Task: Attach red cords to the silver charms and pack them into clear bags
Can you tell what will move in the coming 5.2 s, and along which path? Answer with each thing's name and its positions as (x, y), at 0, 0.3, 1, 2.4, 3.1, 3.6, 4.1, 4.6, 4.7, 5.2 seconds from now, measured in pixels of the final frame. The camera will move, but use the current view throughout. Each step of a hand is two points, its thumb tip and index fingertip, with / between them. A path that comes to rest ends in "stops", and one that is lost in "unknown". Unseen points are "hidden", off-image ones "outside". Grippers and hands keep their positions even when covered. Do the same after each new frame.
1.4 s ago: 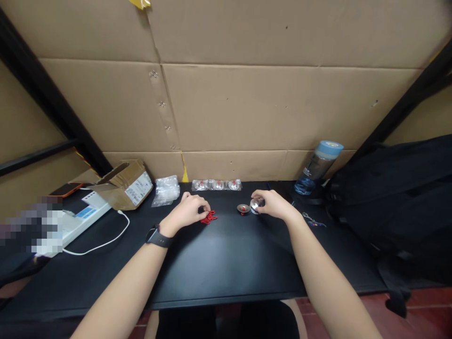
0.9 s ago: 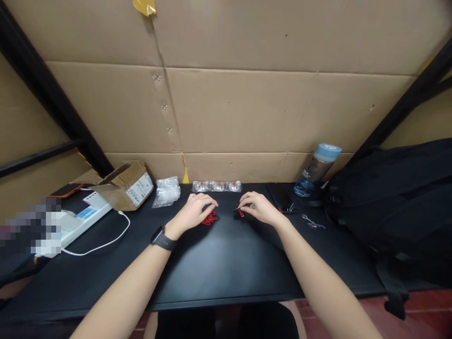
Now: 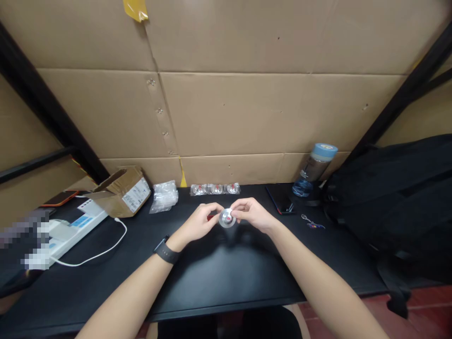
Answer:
small clear plastic bag: (232, 188) (232, 188) (232, 188) (230, 191) (233, 200) (238, 208) (231, 216) (234, 214) (234, 214) (231, 200)
round silver charm: (227, 218) (242, 200) (247, 199) hidden hidden hidden hidden hidden hidden (254, 212)
left hand: (225, 215)/(226, 217) (221, 210)/(223, 210) (216, 213)/(215, 216) (215, 216)/(214, 219) (214, 215)/(213, 219) (216, 216)/(215, 219) (215, 216)/(214, 219) (215, 217)/(215, 221) (215, 217)/(215, 220) (217, 205)/(217, 195)
right hand: (231, 214)/(230, 212) (246, 200)/(244, 198) (250, 198)/(250, 196) (235, 203)/(232, 196) (238, 204)/(234, 202) (240, 201)/(239, 202) (232, 221)/(233, 218) (237, 208)/(237, 210) (239, 204)/(239, 207) (243, 190)/(243, 193)

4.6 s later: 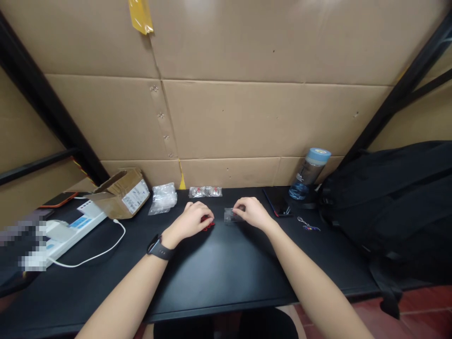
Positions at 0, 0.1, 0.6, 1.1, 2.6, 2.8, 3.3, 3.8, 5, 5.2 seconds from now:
small clear plastic bag: (232, 216) (232, 216) (229, 202) (219, 206) (165, 190) (164, 195) stops
round silver charm: hidden hidden hidden hidden (236, 206) (237, 206) (227, 208) (243, 201) hidden hidden
round silver charm: hidden hidden hidden hidden hidden hidden hidden (236, 209) (223, 220) (229, 225)
left hand: (213, 219)/(213, 223) (213, 218)/(213, 222) (215, 207)/(215, 197) (217, 207)/(211, 196) (178, 197)/(177, 199) (197, 201)/(199, 202) (220, 212)/(221, 211) (208, 212)/(207, 215) (224, 221)/(225, 223) (217, 216)/(217, 218)
right hand: (234, 210)/(234, 212) (237, 206)/(236, 209) (241, 192)/(241, 195) (224, 211)/(228, 198) (235, 211)/(235, 208) (237, 213)/(235, 208) (224, 217)/(224, 202) (240, 211)/(238, 202) (227, 216)/(227, 216) (234, 217)/(233, 216)

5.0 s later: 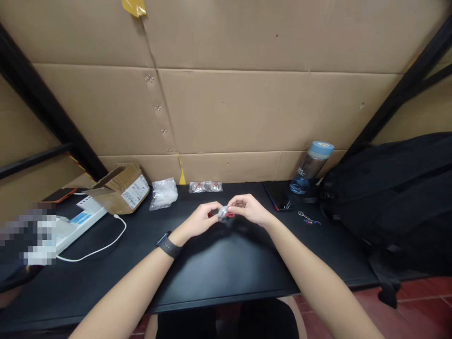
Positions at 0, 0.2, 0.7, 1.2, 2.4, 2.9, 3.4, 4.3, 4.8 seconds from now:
small clear plastic bag: (215, 186) (215, 186) (215, 186) (215, 186) (226, 203) (235, 200) (232, 193) (169, 180) (163, 188)
round silver charm: (224, 215) (230, 220) (259, 200) (252, 207) hidden (253, 210) hidden hidden hidden
left hand: (225, 216)/(225, 217) (217, 211)/(217, 213) (208, 212)/(209, 213) (208, 212)/(208, 213) (228, 195)/(227, 197) (233, 190)/(231, 194) (225, 194)/(223, 191) (169, 191)/(172, 190) (172, 196)/(167, 195)
right hand: (228, 211)/(228, 211) (234, 212)/(233, 211) (256, 203)/(256, 199) (251, 208)/(249, 205) (235, 201)/(233, 197) (240, 193)/(238, 190) (235, 197)/(234, 194) (233, 210)/(230, 204) (236, 214)/(234, 205)

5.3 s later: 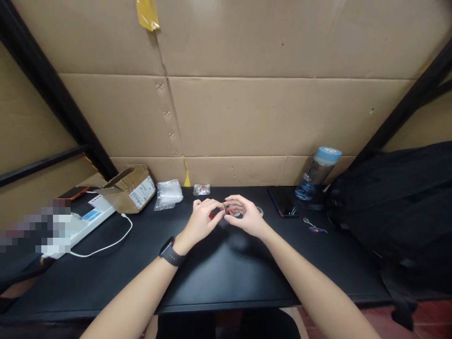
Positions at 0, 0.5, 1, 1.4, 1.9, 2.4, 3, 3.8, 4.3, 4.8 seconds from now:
small clear plastic bag: (201, 189) (201, 189) (201, 189) (201, 189) (201, 189) (201, 189) (203, 190) (220, 192) (236, 209) (229, 224)
round silver charm: (232, 208) (247, 199) (255, 209) (257, 210) (258, 211) hidden hidden hidden hidden hidden
round silver charm: (233, 209) (233, 209) (233, 209) (234, 211) (233, 211) (246, 203) (256, 209) stops
left hand: (222, 212)/(223, 213) (209, 210)/(210, 212) (208, 211)/(207, 217) (217, 214)/(217, 218) (226, 213)/(227, 211) (214, 208)/(213, 211) (206, 202)/(206, 197) (220, 189)/(220, 191) (238, 182)/(235, 184) (215, 201)/(214, 203)
right hand: (226, 219)/(226, 201) (244, 209)/(241, 199) (256, 217)/(252, 208) (234, 218)/(229, 206) (229, 221)/(223, 201) (244, 214)/(238, 194) (256, 221)/(250, 208) (248, 208)/(245, 201) (247, 195)/(246, 188) (237, 232)/(230, 224)

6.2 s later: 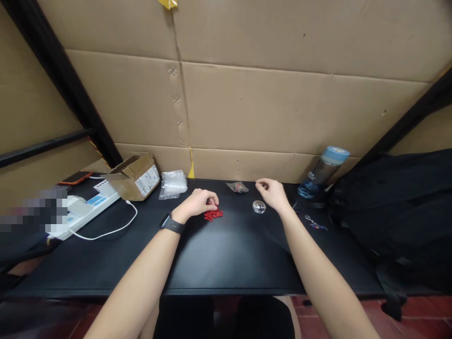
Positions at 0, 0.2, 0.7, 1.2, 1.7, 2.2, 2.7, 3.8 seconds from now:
small clear plastic bag: (237, 187) (236, 186) (246, 185) (229, 196) (225, 195) (222, 185) (174, 180) (176, 182)
left hand: (218, 209)/(217, 207) (218, 204)/(217, 207) (214, 200)/(215, 203) (224, 189)/(221, 180) (220, 191)/(217, 179) (217, 194)/(224, 196) (177, 190)/(177, 189) (222, 200)/(224, 202)
right hand: (257, 184)/(256, 185) (245, 187)/(248, 191) (252, 175)/(251, 176) (241, 184)/(241, 184) (232, 196)/(234, 196) (236, 193)/(235, 192) (253, 195)/(253, 187) (252, 192)/(254, 183)

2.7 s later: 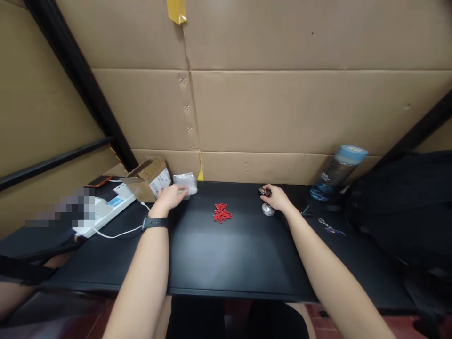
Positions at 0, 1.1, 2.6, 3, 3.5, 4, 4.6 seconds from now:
round silver charm: (265, 191) (264, 190) (269, 193) (247, 209) (246, 215) (269, 203) hidden
left hand: (188, 193)/(188, 191) (232, 202)/(234, 204) (228, 199)/(230, 202) (244, 209)/(246, 210) (247, 215)/(243, 220) (222, 205)/(220, 210) (220, 204)/(221, 206)
right hand: (263, 197)/(263, 189) (262, 194)/(264, 186) (273, 197)/(270, 196) (249, 210)/(246, 208) (251, 212)/(248, 210) (265, 199)/(266, 197) (260, 212)/(255, 205)

